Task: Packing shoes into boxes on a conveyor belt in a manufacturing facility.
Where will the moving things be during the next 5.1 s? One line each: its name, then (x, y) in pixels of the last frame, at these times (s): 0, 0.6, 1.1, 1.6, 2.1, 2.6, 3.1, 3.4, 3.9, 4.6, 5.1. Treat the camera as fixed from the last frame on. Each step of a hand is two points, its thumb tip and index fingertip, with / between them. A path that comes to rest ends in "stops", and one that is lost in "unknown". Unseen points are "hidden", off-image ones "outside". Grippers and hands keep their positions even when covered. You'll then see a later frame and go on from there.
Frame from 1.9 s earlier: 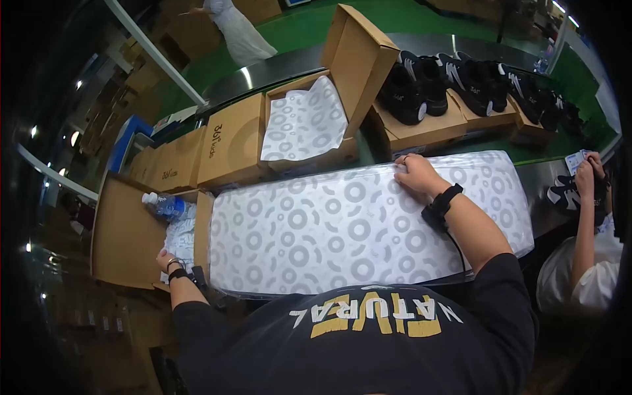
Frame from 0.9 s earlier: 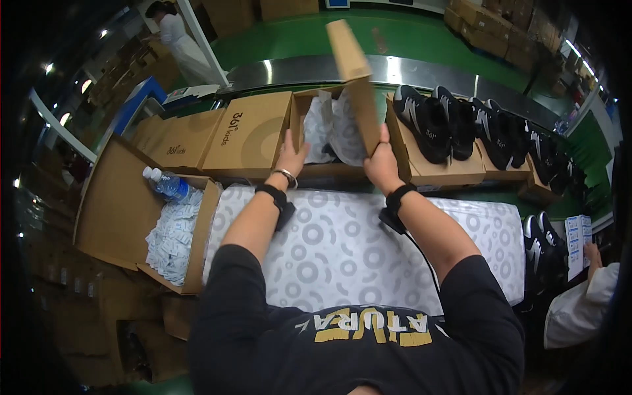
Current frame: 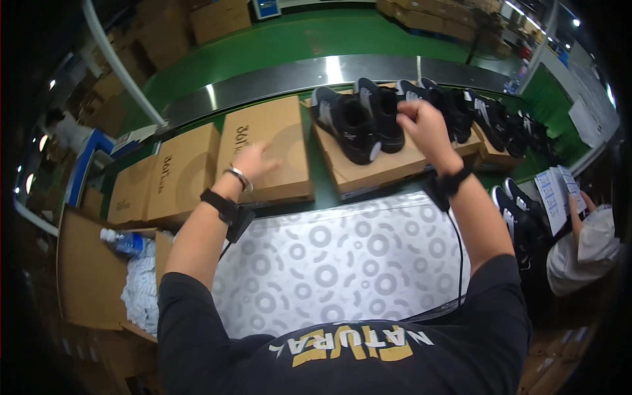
brown cardboard shoebox: (265, 150) (249, 161) stops
black sneaker with round tag: (346, 123) (352, 132) (290, 183) (326, 258) (336, 242) (338, 245) (331, 258) (318, 272) hidden hidden hidden
black sneaker: (382, 114) (383, 118) (371, 125) (353, 136) (353, 136) (353, 136) (353, 136) (353, 136) (353, 136) (393, 197) (390, 278)
white patterned wrapping paper sheet: (341, 267) (341, 267) (341, 267) (341, 267) (341, 267) (341, 267) (280, 276) (268, 289) (366, 263) (361, 265) (385, 245)
left hand: (277, 164)/(271, 147) (339, 101)/(336, 102) (293, 227)/(273, 188) (224, 287)/(195, 282) (223, 285)/(195, 281) unknown
right hand: (400, 117)/(401, 108) (386, 95)/(383, 94) (287, 137)/(291, 121) (332, 213)/(331, 199) (364, 209)/(366, 191) (367, 194)/(369, 186) (345, 219)/(347, 204) (325, 218)/(330, 184) (418, 219)/(432, 195) (393, 243)/(399, 229) (485, 255)/(486, 247)

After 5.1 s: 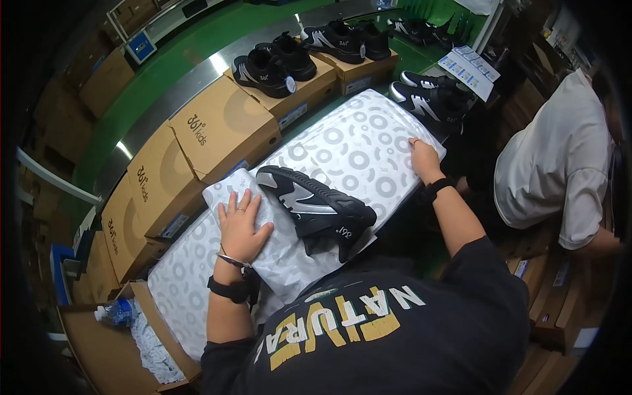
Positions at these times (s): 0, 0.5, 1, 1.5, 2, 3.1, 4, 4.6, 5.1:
brown cardboard shoebox: (222, 126) (222, 126) (222, 126) (208, 123) (211, 142) stops
white patterned wrapping paper sheet: (316, 188) (306, 208) (276, 226) (271, 220) (269, 213) (196, 136) (163, 177) stops
left hand: (269, 226)/(257, 197) (242, 214)/(227, 178) (198, 217)/(189, 209) (198, 172)/(195, 162) (223, 220)/(194, 190) (192, 143)/(174, 137) (168, 349)/(168, 350) stops
right hand: (413, 144)/(411, 137) (372, 142)/(368, 138) (255, 159)/(248, 132) (254, 140)/(239, 103) (311, 167)/(318, 147) (217, 122)/(223, 97) (234, 141)/(218, 131) (255, 134)/(242, 125) (257, 137)/(243, 131)

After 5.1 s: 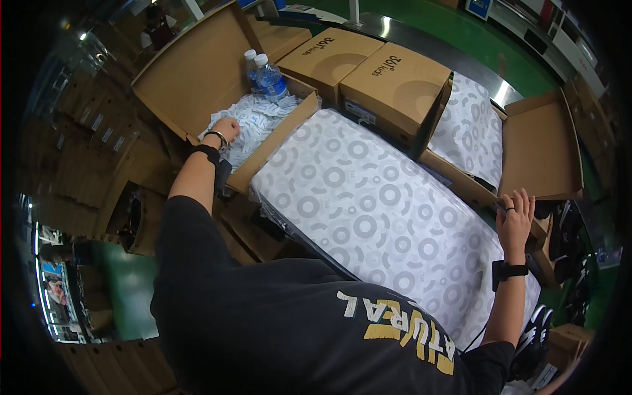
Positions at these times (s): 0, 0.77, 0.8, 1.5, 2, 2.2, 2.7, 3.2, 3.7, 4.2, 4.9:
brown cardboard shoebox: (474, 146) (464, 137) (467, 137) (475, 137) (461, 130) stops
black sneaker with round tag: (582, 228) (582, 228) (582, 228) (560, 174) (553, 286) (462, 257) (431, 258) hidden hidden hidden hidden
black sneaker: (547, 176) (547, 176) (547, 176) (547, 176) (547, 176) (547, 176) (547, 176) (547, 176) (528, 162) (523, 259) (474, 284)
white patterned wrapping paper sheet: (385, 217) (385, 217) (385, 217) (385, 217) (385, 217) (385, 217) (381, 215) (479, 261) (449, 268) (441, 256) (427, 254)
left hand: (237, 137)/(237, 139) (435, 124)/(424, 101) (442, 132)/(427, 107) (464, 173)/(468, 150) (450, 242)/(459, 238) (351, 188)/(337, 165) (312, 182)/(296, 162) (460, 309)/(502, 274) (443, 268)/(463, 249) (451, 255)/(475, 234) (469, 185)/(480, 173)
right hand: (505, 211)/(508, 196) (484, 185)/(524, 179) (481, 185)/(521, 176) (531, 174)/(539, 167) (515, 222)/(528, 191) (478, 210)/(481, 201) (470, 225)/(476, 219) (535, 264)/(534, 239) (525, 172)/(554, 173) (496, 302)/(504, 293) (493, 346)/(496, 344)

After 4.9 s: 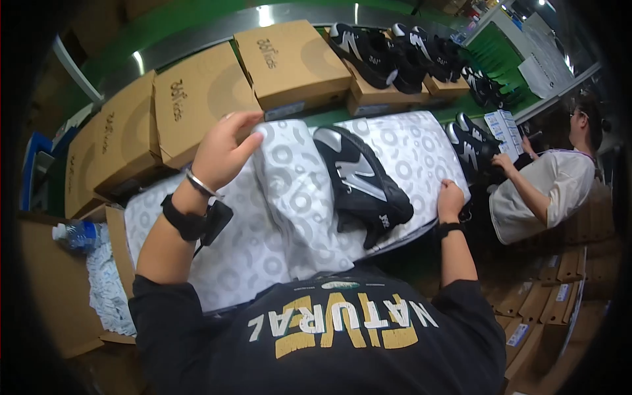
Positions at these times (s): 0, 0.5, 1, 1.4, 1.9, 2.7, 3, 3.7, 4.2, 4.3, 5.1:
brown cardboard shoebox: (291, 67) (291, 67) (291, 67) (280, 65) (260, 71) (246, 97) stops
black sneaker: (363, 183) (363, 183) hidden hidden hidden hidden hidden (329, 138) (251, 79) (255, 112) hidden
white patterned wrapping paper sheet: (316, 193) (336, 206) (348, 193) (346, 185) (346, 185) (343, 199) (326, 200) (276, 135) (228, 62) (231, 76) (213, 88)
left hand: (259, 136)/(261, 114) (354, 163)/(319, 107) (270, 149)/(247, 137) (236, 119)/(223, 102) (217, 93)/(223, 98) (318, 216)/(324, 177) (295, 214)/(290, 173) (190, 76)/(217, 89) (192, 65)/(196, 70) (207, 100)/(198, 87) (96, 285)/(97, 286)
right hand: (446, 186)/(446, 182) (435, 184)/(435, 180) (441, 198)/(453, 184) (315, 93)/(318, 71) (298, 93)/(305, 70) (357, 90)/(364, 85) (374, 212)/(364, 181) (351, 82)/(324, 98) (263, 51)/(262, 57) (263, 80)/(269, 73) (322, 180)/(290, 143)

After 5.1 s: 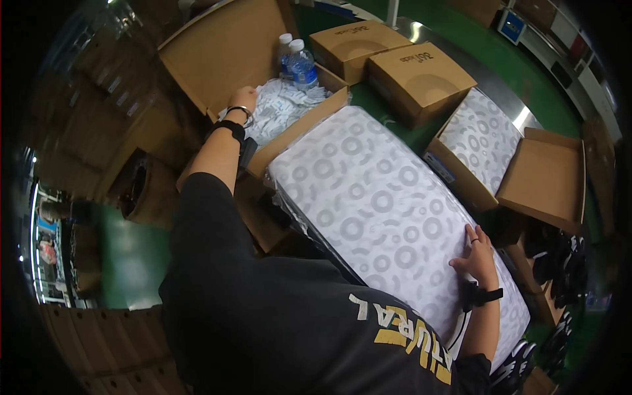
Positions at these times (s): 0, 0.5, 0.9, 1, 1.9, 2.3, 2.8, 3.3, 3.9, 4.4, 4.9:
brown cardboard shoebox: (484, 158) (483, 153) (492, 157) (481, 150) (469, 139) stops
black sneaker with round tag: (557, 247) (557, 247) (557, 247) (557, 247) (548, 221) (476, 209) (435, 256) (441, 253) hidden hidden hidden
black sneaker: (557, 267) (557, 267) (557, 267) (557, 267) (557, 267) (557, 267) (557, 267) (557, 267) (557, 267) (545, 228) (466, 302)
white patterned wrapping paper sheet: (385, 217) (385, 217) (385, 217) (385, 217) (385, 217) (385, 217) (385, 217) (384, 215) (449, 284) (437, 280) (422, 275)
left hand: (256, 94)/(254, 95) (457, 128)/(439, 103) (446, 133)/(446, 120) (453, 131)/(448, 123) (523, 216)/(534, 201) (456, 186)/(470, 183) (323, 170)/(305, 147) (301, 154)/(303, 145) (469, 287)/(495, 273) unknown
right hand: (454, 266)/(471, 226) (491, 205)/(507, 198) (478, 217)/(490, 197) (525, 233)/(531, 228) (547, 224)/(549, 206) (495, 185)/(520, 167) (474, 237)/(479, 228) (476, 236)/(486, 231) (497, 302)/(514, 294) (550, 227)/(553, 222) (461, 328)/(469, 321)

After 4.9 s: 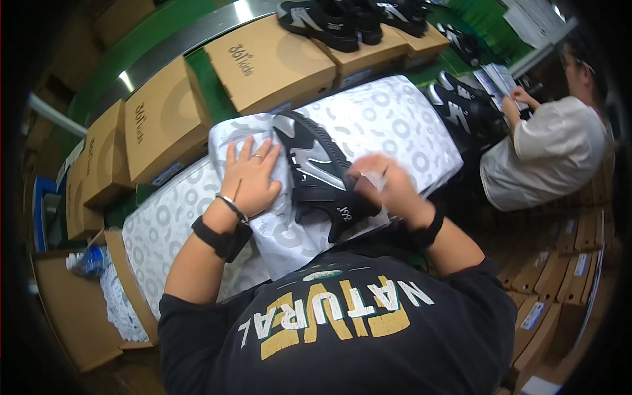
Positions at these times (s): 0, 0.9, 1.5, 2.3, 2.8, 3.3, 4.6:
brown cardboard shoebox: (269, 67) (269, 67) (253, 58) (223, 96) stops
black sneaker: (324, 176) (295, 203) hidden hidden (275, 128) (255, 100) hidden
white patterned wrapping paper sheet: (296, 202) (328, 150) (288, 173) (291, 172) (237, 91) (218, 78) (209, 86)
left hand: (272, 182)/(274, 145) (250, 106)/(242, 108) (207, 120)/(208, 124) (259, 195)/(236, 149) (138, 106)/(166, 98) (198, 99)/(189, 91) (91, 188)/(87, 178)
right hand: (361, 184)/(355, 172) (314, 249)/(315, 243) (303, 84)/(295, 52) (344, 142)/(345, 121) (296, 53)/(278, 75) (238, 65)/(243, 64) (305, 117)/(303, 103)

